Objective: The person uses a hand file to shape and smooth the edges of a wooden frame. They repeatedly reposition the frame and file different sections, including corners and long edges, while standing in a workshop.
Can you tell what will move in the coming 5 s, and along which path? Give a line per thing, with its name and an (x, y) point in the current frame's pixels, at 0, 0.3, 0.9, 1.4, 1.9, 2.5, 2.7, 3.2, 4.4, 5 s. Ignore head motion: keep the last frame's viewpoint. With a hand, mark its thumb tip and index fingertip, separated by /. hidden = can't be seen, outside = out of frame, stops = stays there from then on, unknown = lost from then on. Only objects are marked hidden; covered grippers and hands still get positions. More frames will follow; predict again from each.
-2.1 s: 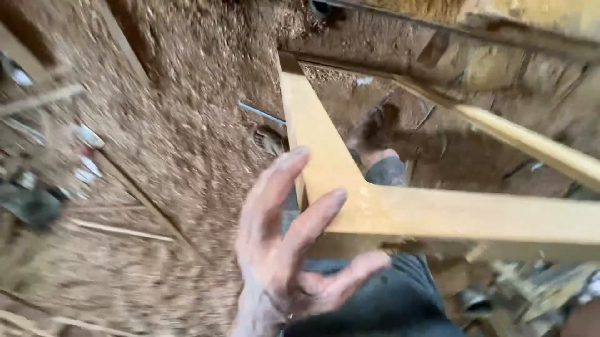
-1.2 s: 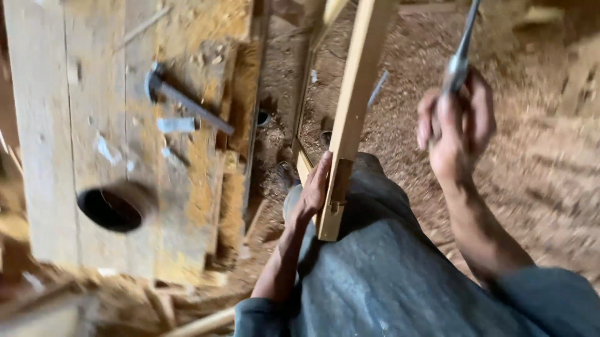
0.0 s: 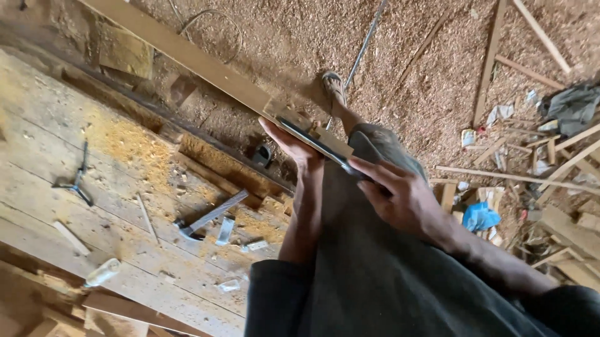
wooden frame: (192, 58) (184, 54) (181, 54) (183, 59) (181, 58) (182, 61) (181, 61) (186, 65) (181, 66) (191, 75)
hand file with dark handle: (336, 157) (343, 157) (342, 155) (335, 153) (326, 147) (333, 158) (329, 156) (331, 151) (339, 161) (333, 169)
left hand: (264, 109)/(276, 93) (268, 107)/(282, 93) (269, 110)/(286, 98) (267, 113)/(286, 101) (262, 115)/(283, 102) (261, 119)/(285, 106) (260, 120)/(285, 106) (255, 126)/(282, 111) stops
right hand: (361, 184)/(346, 159) (363, 182)/(347, 154) (361, 178)/(346, 151) (362, 181)/(348, 154) (352, 173)/(338, 148) (357, 177)/(340, 154) (355, 179)/(339, 153) (358, 175)/(341, 149) (362, 184)/(346, 158) (363, 195)/(344, 171)

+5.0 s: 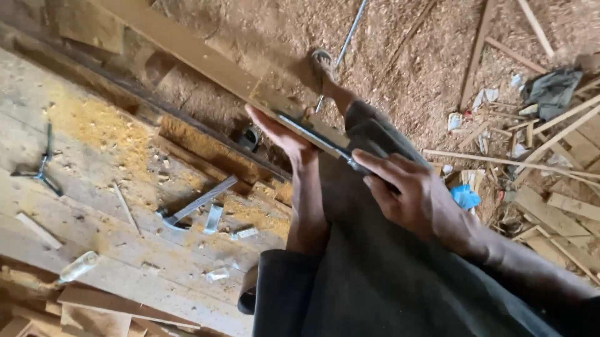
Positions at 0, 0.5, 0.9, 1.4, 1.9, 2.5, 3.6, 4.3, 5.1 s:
wooden frame: (173, 39) (190, 51) (182, 52) (191, 55) (191, 57) (173, 48) (188, 52) (186, 54) (201, 59)
hand file with dark handle: (339, 152) (335, 149) (343, 161) (334, 163) (318, 156) (344, 167) (326, 154) (325, 150) (335, 154)
left hand: (247, 104)/(276, 87) (248, 107)/(275, 89) (248, 111)/(274, 91) (249, 114)/(274, 95) (249, 115)/(272, 95) (251, 111)/(274, 92) (250, 115)/(270, 96) (253, 114)/(271, 95) (259, 113)/(274, 96)
right hand: (370, 180)/(352, 154) (366, 181)/(346, 154) (371, 189)/(349, 160) (368, 194)/(347, 167) (353, 185)/(330, 156) (366, 191)/(350, 167) (350, 180)/(331, 153) (354, 180)/(334, 151) (369, 187)/(352, 160)

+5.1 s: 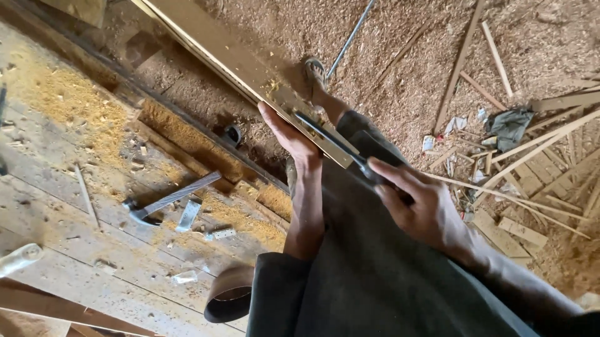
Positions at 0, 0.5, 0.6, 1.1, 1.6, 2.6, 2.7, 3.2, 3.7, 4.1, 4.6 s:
wooden frame: (211, 42) (209, 47) (210, 48) (204, 48) (204, 46) (192, 45) (199, 49) (200, 45) (168, 57) (181, 87) (144, 51)
hand file with dark handle: (351, 154) (348, 150) (344, 147) (339, 149) (342, 158) (357, 176) (348, 168) (333, 154) (406, 112) (404, 118) outside
left hand: (266, 106)/(280, 92) (264, 110)/(276, 95) (263, 111)/(276, 96) (263, 112)/(275, 98) (263, 113)/(274, 99) (292, 121)/(264, 113) (303, 121)/(256, 117) (283, 126)/(255, 110) (238, 139)/(274, 123) (262, 161)/(241, 141) (269, 118)/(205, 108)
right hand: (381, 189)/(369, 161) (376, 185)/(362, 154) (377, 185)/(363, 154) (374, 186)/(357, 159) (373, 193)/(357, 163) (384, 206)/(375, 178) (381, 204)/(372, 175) (362, 182)/(347, 157) (411, 126)/(416, 117) (407, 129)/(405, 124) (257, 34)/(239, 5)

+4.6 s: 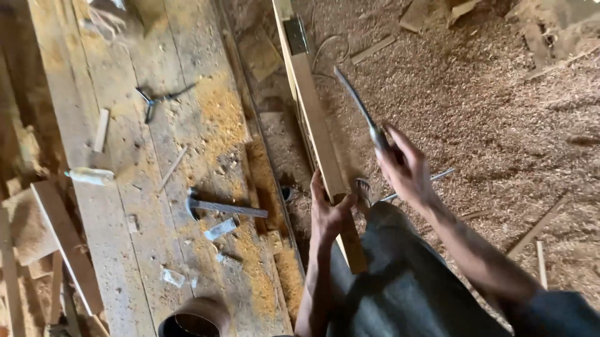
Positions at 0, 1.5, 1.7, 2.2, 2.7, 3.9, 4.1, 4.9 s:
wooden frame: (314, 122) (312, 134) (311, 132) (283, 126) (291, 130) (302, 119) (305, 113) (312, 106)
hand file with dark handle: (368, 120) (325, 125) (335, 125) (312, 98) (291, 88) (301, 73) (305, 76) (309, 71)
small dark metal hinge: (296, 36) (258, 228) (241, 244) stops
left hand: (355, 196)/(317, 166) (260, 228)/(261, 224) (240, 245)/(237, 254) (292, 160)/(276, 141) (305, 159)/(284, 138) (324, 158)/(305, 134) (325, 158)/(305, 134) (338, 154)/(311, 132)
right hand: (379, 150)/(378, 131) (313, 154)/(324, 157) (317, 148)/(326, 151) (321, 129)/(320, 104) (301, 115)/(286, 89) (307, 98)/(303, 73) (310, 100)/(306, 75) (318, 100)/(309, 68)

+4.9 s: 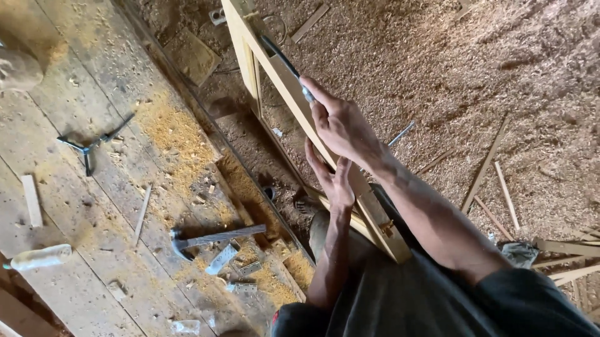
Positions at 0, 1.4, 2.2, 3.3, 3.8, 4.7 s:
wooden frame: (300, 112) (304, 117) (306, 115) (310, 122) (309, 119) (269, 151)
hand file with dark handle: (298, 79) (297, 74) (307, 79) (292, 59) (313, 57) (425, 152)
left hand: (346, 156)/(305, 138) (347, 154)/(307, 136) (351, 153)/(308, 137) (349, 148)/(305, 134) (346, 150)/(303, 135) (304, 191)/(266, 170)
right hand: (316, 108)/(298, 75) (310, 97)/(296, 68) (316, 103)/(298, 71) (306, 90)/(289, 54) (314, 82)/(311, 60) (419, 153)/(421, 161)

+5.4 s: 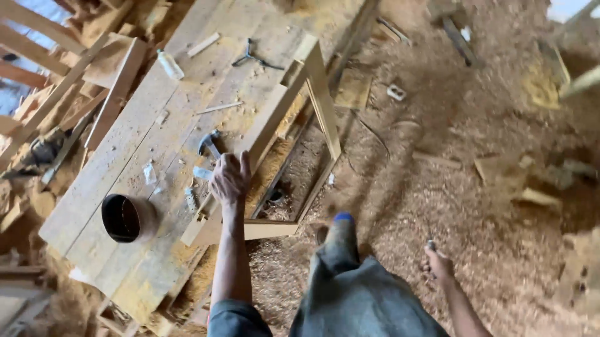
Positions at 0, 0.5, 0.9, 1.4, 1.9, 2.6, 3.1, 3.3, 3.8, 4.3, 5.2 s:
wooden frame: (262, 131) (262, 138) (284, 158) (287, 142) (288, 125) (289, 123) (293, 128) (294, 125) (297, 131) (298, 124) (295, 129)
hand file with dark handle: (430, 242) (387, 86) (296, 53) (345, 34) (331, 37) (329, 43) (342, 31) (338, 38) (339, 44) (335, 52) (344, 38)
left hand: (243, 151)/(235, 166) (238, 160)/(240, 178) (278, 165)/(279, 168) (297, 125)/(296, 144) (295, 130)/(282, 122) (296, 133)/(284, 126) (300, 132)/(291, 119) (303, 133)/(293, 119) (300, 135)/(291, 140) (305, 131)/(297, 118) (304, 134)/(293, 121)
right hand: (425, 247)/(423, 249) (388, 104)/(392, 114) (315, 57)/(314, 63) (365, 5)/(346, 12) (351, 9)/(334, 18) (347, 17)/(329, 26) (357, 7)/(338, 17) (358, 10)/(339, 21) (359, 14)/(341, 24) (356, 20)/(340, 31) (363, 14)/(344, 23)

